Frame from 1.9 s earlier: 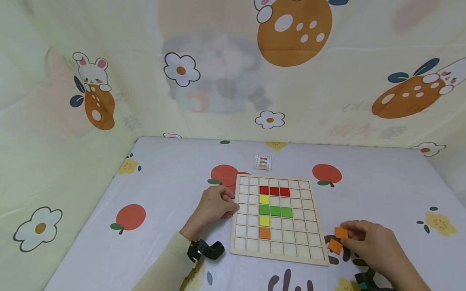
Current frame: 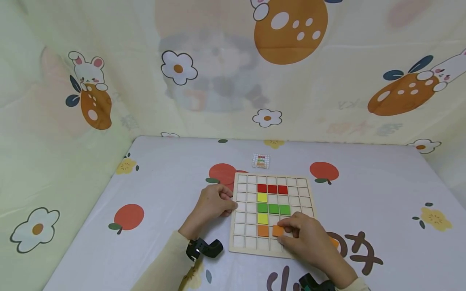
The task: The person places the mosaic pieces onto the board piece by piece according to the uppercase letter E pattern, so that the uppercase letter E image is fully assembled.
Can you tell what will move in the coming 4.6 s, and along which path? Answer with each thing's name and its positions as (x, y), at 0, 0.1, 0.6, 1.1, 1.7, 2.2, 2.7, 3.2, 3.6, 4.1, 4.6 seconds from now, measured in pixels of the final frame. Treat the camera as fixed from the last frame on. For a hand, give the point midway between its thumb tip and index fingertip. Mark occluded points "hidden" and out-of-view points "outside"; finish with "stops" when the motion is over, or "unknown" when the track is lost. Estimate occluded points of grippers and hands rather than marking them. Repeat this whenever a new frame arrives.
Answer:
right hand: (284, 230) (283, 230) (283, 229) (283, 229) (282, 229) (283, 229) (288, 227) (317, 227) (332, 237) (332, 239) (332, 241)

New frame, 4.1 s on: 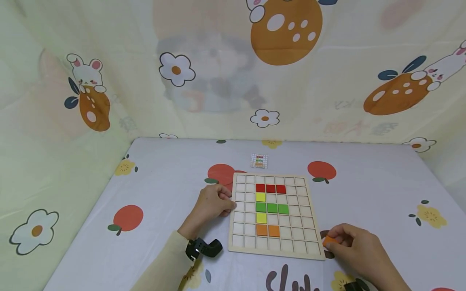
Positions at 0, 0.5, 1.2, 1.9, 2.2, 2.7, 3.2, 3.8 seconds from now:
orange square mosaic tile: (329, 242) (329, 244) (316, 231) (288, 230) stops
right hand: (330, 237) (330, 239) (318, 230) (292, 228) stops

